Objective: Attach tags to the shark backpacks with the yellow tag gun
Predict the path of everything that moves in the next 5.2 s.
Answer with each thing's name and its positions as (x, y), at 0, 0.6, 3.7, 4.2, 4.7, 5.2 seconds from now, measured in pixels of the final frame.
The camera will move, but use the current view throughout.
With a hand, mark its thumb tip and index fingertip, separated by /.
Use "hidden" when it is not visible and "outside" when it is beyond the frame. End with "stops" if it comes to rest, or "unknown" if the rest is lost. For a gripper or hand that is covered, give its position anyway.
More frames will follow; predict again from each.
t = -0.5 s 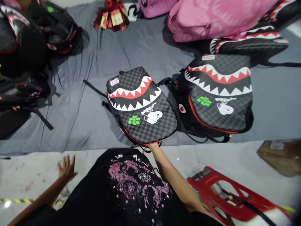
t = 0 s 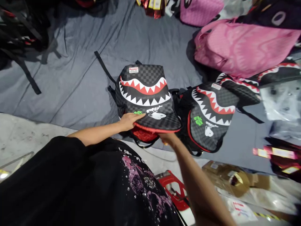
black checkered shark backpack: (146, 104) (145, 101) hidden hidden (245, 110) (245, 110)
black checkered shark backpack: (21, 33) (21, 33) outside outside (146, 119) (121, 106)
yellow gun with metal nozzle: hidden (163, 134) hidden hidden (160, 139) (156, 119)
left hand: (137, 121)/(146, 114) (141, 104)/(140, 103) (30, 31)/(24, 24) (85, 83)/(82, 74) (125, 103)/(123, 83) (115, 110)/(105, 95)

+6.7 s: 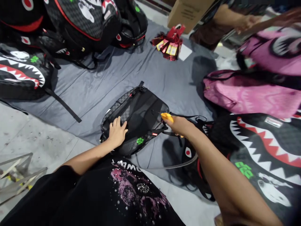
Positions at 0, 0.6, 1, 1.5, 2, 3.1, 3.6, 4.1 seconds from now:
black checkered shark backpack: (134, 122) (134, 121) (137, 120) (140, 120) (140, 120) (143, 115) (141, 118) (149, 114)
yellow gun with metal nozzle: (167, 118) (179, 147) (184, 147) (144, 168) (143, 154) (134, 178) (131, 163) (137, 163)
left hand: (128, 130)/(128, 122) (128, 127)/(131, 131) (136, 130)/(136, 131) (112, 118)/(114, 119) (118, 116)/(126, 123) (124, 115)/(133, 123) (127, 137)/(132, 124) (148, 138)/(156, 132)
right hand: (158, 125)/(162, 129) (176, 148)/(182, 155) (175, 154)/(175, 158) (143, 171)/(144, 171) (140, 156)/(141, 155) (132, 180)/(132, 177) (134, 169)/(132, 168) (135, 166)/(133, 163)

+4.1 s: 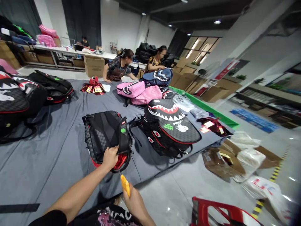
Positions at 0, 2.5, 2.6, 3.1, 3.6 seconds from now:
black checkered shark backpack: (107, 138) (116, 150) (117, 150) (123, 148) (121, 149)
yellow gun with metal nozzle: (125, 185) (136, 184) (132, 180) (128, 168) (156, 178)
left hand: (118, 155)/(120, 146) (112, 139)/(111, 144) (113, 139)/(112, 144) (112, 134)/(108, 140) (114, 136)/(110, 142)
right hand: (125, 189)/(123, 189) (134, 187)/(141, 189) (129, 180)/(135, 184) (127, 162)/(124, 171) (153, 180)/(160, 184)

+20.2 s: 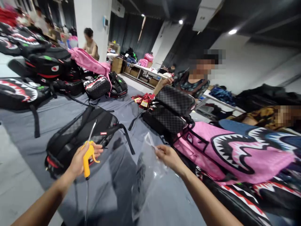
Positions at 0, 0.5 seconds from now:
clear plastic bag: (147, 176) (138, 101)
right hand: (154, 150)/(154, 151) (146, 102)/(148, 101)

